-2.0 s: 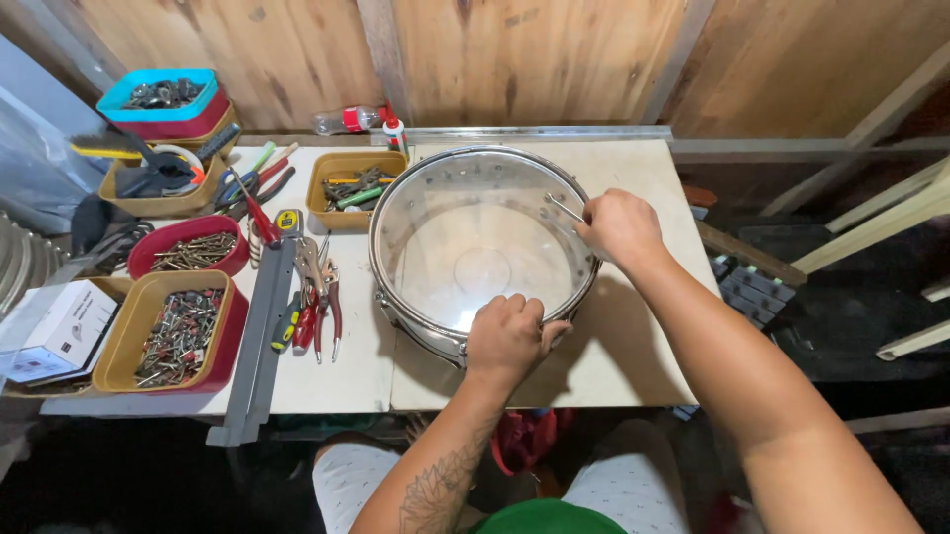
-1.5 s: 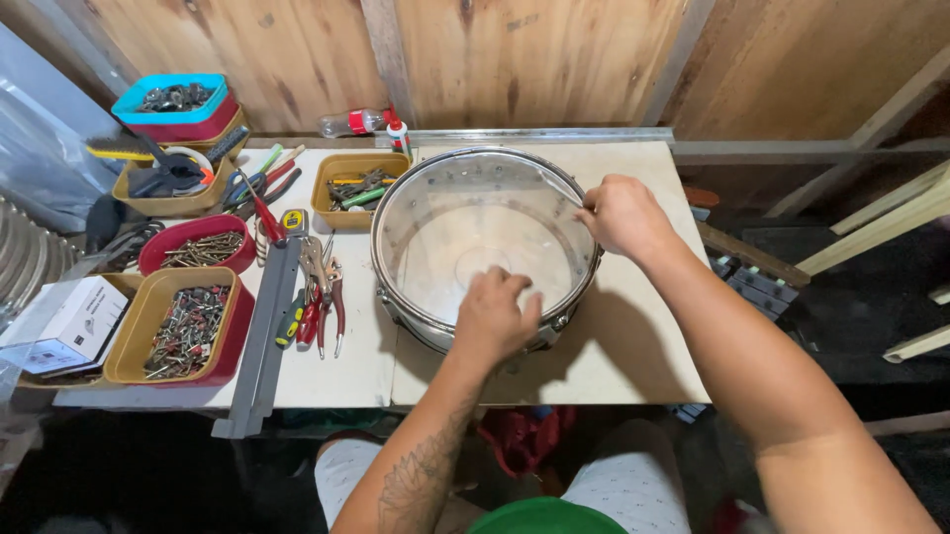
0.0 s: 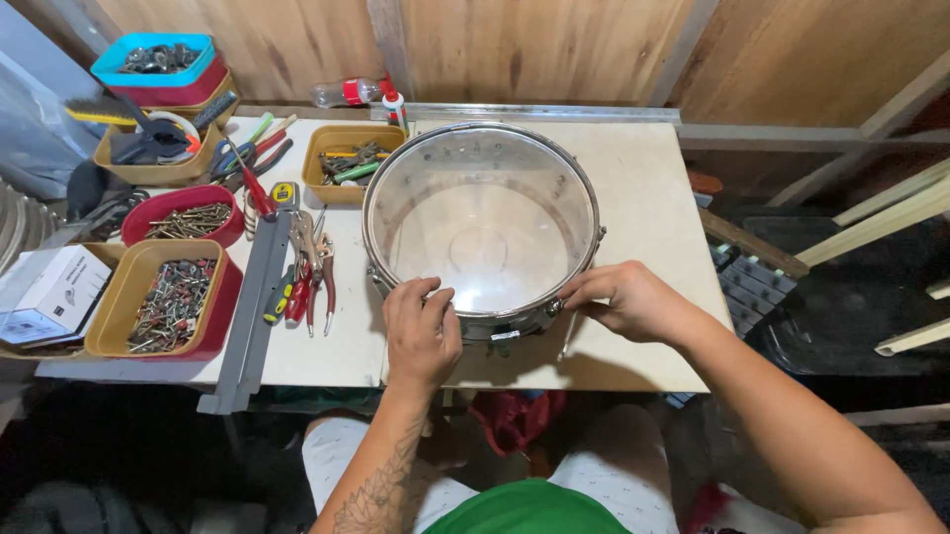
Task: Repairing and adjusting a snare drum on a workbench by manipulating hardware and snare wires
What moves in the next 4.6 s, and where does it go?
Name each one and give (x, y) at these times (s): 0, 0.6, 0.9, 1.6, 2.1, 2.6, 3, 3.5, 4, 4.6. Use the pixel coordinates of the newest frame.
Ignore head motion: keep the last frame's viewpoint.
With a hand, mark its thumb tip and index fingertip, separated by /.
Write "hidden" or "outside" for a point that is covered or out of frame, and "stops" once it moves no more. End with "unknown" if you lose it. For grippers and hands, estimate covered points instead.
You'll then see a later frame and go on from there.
metal socket wrench: (570, 332) (572, 334) (531, 329) (576, 326) (625, 298) (557, 232) (625, 236) (666, 275) (650, 281) (634, 225)
left hand: (446, 303)/(451, 293) (448, 303)/(450, 296) (454, 308)/(451, 301) (514, 322)/(485, 328) (552, 325)/(540, 328) (548, 327)/(537, 332) (557, 322)/(534, 333) (561, 319)/(538, 327) (574, 311)/(557, 318) (580, 307)/(562, 307)
right hand: (578, 311)/(568, 310) (576, 309)/(564, 308) (564, 311)/(554, 312) (581, 324)/(583, 302) (620, 341)/(617, 318) (541, 247)/(560, 236) (613, 197)/(624, 185) (703, 282)/(706, 290) (650, 310)/(658, 311) (626, 221)/(637, 234)

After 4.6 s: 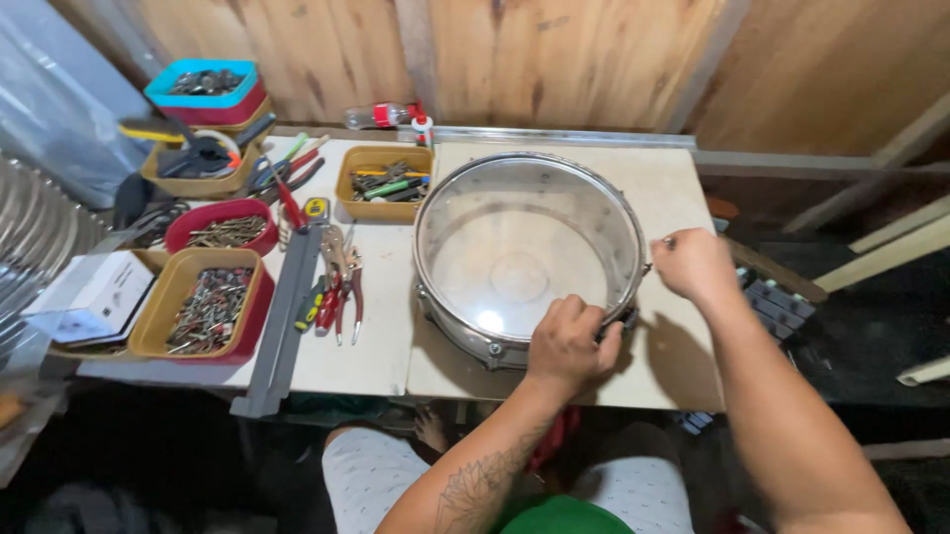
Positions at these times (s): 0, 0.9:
metal socket wrench: (663, 246) (408, 400)
left hand: (617, 324)/(597, 323) (420, 417)/(420, 428)
right hand: (657, 242)/(666, 254) (398, 341)/(394, 353)

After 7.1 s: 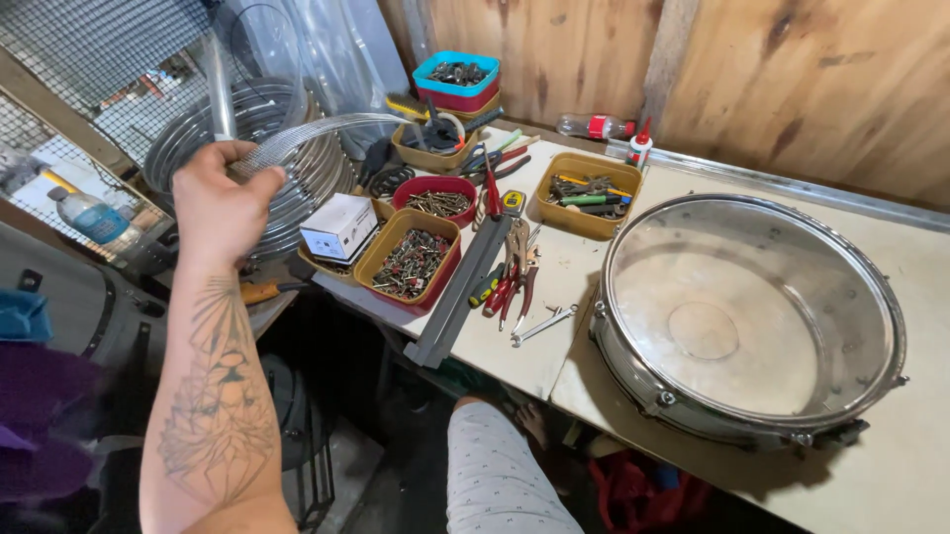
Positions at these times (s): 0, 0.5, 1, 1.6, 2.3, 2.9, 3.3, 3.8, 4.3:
snare drum with clear head: (747, 316) (747, 316) (747, 316) (747, 316) (729, 315) (721, 327) (730, 357) (721, 356) (722, 355)
snare wire strip: (319, 128) (478, 197) (579, 284) (593, 271) (545, 188) (645, 107) (722, 216) (748, 280) (770, 303)
left hand: (278, 172)/(255, 155) (374, 231)/(370, 189) (440, 313)/(445, 268) (450, 310)/(452, 259) (435, 223)/(431, 186) (594, 129)/(572, 115) (675, 245)/(646, 226) (692, 322)/(667, 317) (707, 376)/(684, 326)

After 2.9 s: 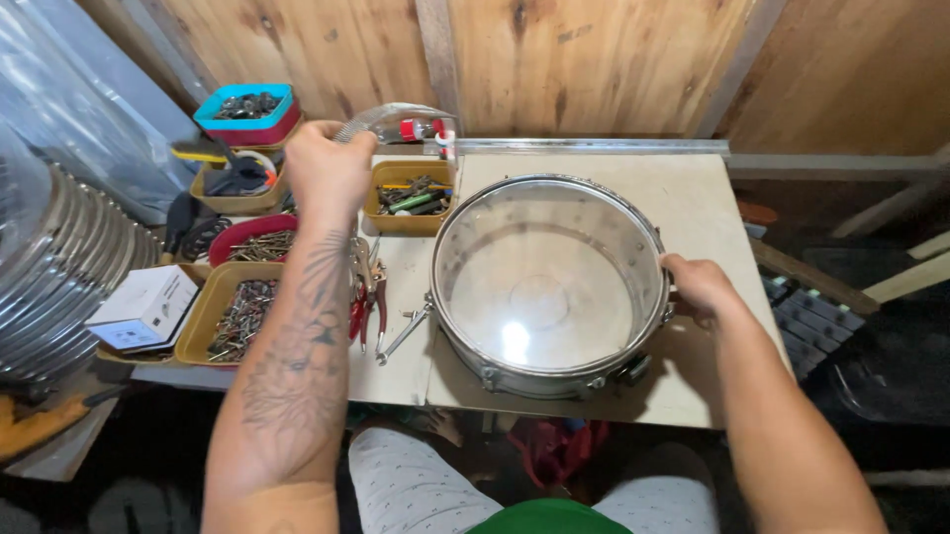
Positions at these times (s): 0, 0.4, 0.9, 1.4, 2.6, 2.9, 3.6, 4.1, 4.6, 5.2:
snare drum with clear head: (548, 282) (554, 307) (544, 310) (543, 309) (544, 303) (544, 293) stops
snare wire strip: (398, 111) (492, 193) (533, 242) (547, 259) (548, 273) (551, 262) (579, 266) stops
left hand: (366, 141)/(344, 131) (474, 226)/(450, 216) (515, 288)/(501, 289) (535, 332)/(511, 293) (541, 355)/(540, 317) (538, 344)/(534, 315) (549, 362)/(559, 366) (563, 373)/(569, 357) (570, 369)/(567, 351) (573, 376)/(573, 369)
right hand: (653, 260)/(658, 277) (654, 317)/(656, 333) (657, 341)/(675, 338) (662, 390)/(668, 385) (607, 393)/(627, 383) (596, 380)/(618, 371) (600, 375)/(597, 367) (594, 382)/(588, 375) (591, 346)/(600, 335) (582, 351)/(591, 335)

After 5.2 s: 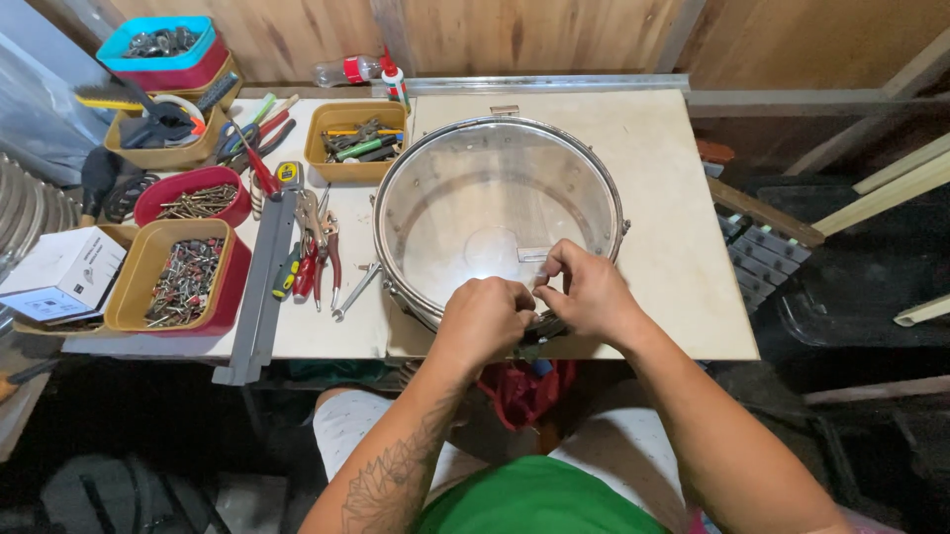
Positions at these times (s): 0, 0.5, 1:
left hand: (530, 318)/(530, 311) (515, 343)/(507, 343) (534, 334)/(534, 347)
right hand: (540, 294)/(549, 277) (541, 314)/(548, 290) (582, 297)/(587, 277)

